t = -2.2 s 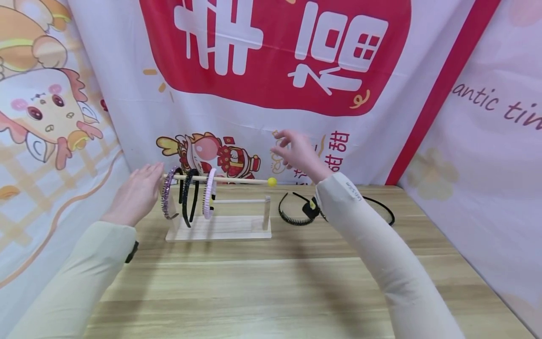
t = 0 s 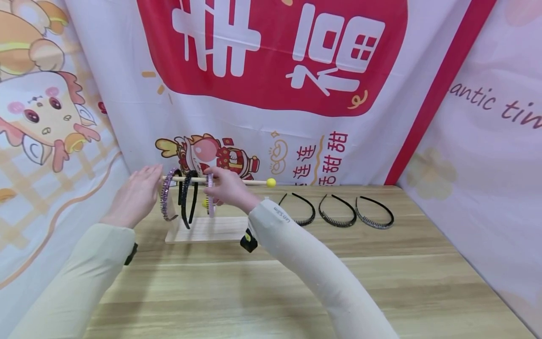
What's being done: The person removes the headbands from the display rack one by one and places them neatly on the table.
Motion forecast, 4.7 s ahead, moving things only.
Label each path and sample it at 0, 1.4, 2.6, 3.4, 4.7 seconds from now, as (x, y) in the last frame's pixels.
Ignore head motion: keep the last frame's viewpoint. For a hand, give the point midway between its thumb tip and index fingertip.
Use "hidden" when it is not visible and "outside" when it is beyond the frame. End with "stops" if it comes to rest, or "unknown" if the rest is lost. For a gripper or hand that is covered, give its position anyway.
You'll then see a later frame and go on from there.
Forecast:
pale pink toothed headband: (210, 191) (243, 179) (295, 174) (315, 189) (321, 238)
right hand: (199, 182) (233, 159) (287, 155) (308, 173) (316, 221)

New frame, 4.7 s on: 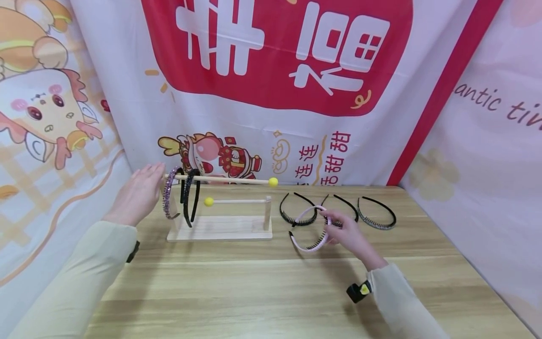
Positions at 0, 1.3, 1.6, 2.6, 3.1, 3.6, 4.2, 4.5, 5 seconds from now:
pale pink toothed headband: (323, 237) (308, 273) stops
right hand: (318, 220) (316, 271) (317, 272) (306, 218) (284, 185) (252, 162) (212, 162) (196, 170) (183, 176)

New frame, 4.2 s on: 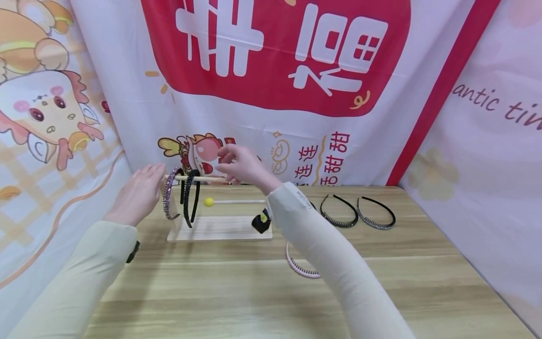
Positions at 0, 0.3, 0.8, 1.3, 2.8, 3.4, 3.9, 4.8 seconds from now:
black toothed headband: (187, 196) (187, 196) (187, 196) (192, 194) (231, 170) (251, 162) (271, 162) (311, 168)
right hand: (212, 162) (196, 171) (183, 177) (181, 179) (224, 156) (244, 151) (265, 150) (305, 158)

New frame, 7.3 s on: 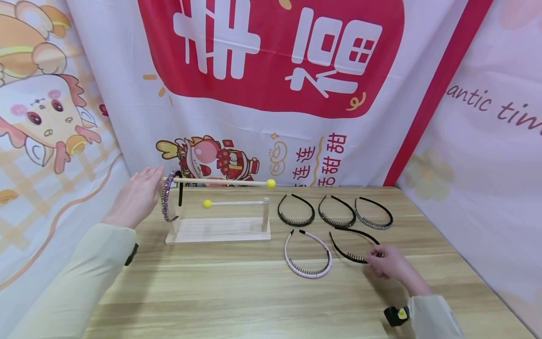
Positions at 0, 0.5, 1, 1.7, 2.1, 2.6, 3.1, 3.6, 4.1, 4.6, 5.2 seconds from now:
black toothed headband: (366, 260) (363, 273) (362, 274) (341, 265) stops
right hand: (360, 259) (354, 270) (352, 270) (347, 232) (334, 202) (303, 172) (264, 156) (223, 156) (190, 164) (171, 177) (166, 178)

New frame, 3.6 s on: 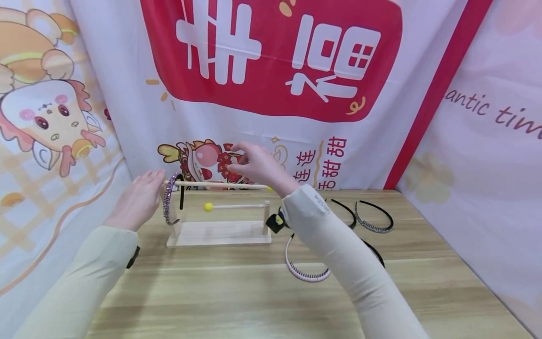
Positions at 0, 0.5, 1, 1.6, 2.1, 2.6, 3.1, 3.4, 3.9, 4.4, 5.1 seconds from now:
purple beaded headband: (168, 198) (168, 198) (168, 198) (168, 197) (164, 196) (164, 194) (174, 196) (178, 197) (193, 190) (224, 178) (269, 174)
right hand: (225, 160) (191, 168) (172, 181) (167, 183) (167, 183) (169, 183) (172, 183) (175, 185) (190, 172) (218, 159) (263, 156)

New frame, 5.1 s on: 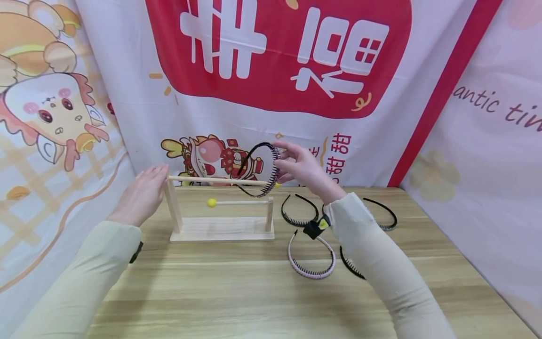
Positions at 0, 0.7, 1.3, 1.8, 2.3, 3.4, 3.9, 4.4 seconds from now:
purple beaded headband: (274, 170) (319, 176) (357, 186) (390, 201) (409, 227) (421, 271) stops
right hand: (268, 152) (314, 161) (354, 171) (388, 187) (410, 211) (420, 270) stops

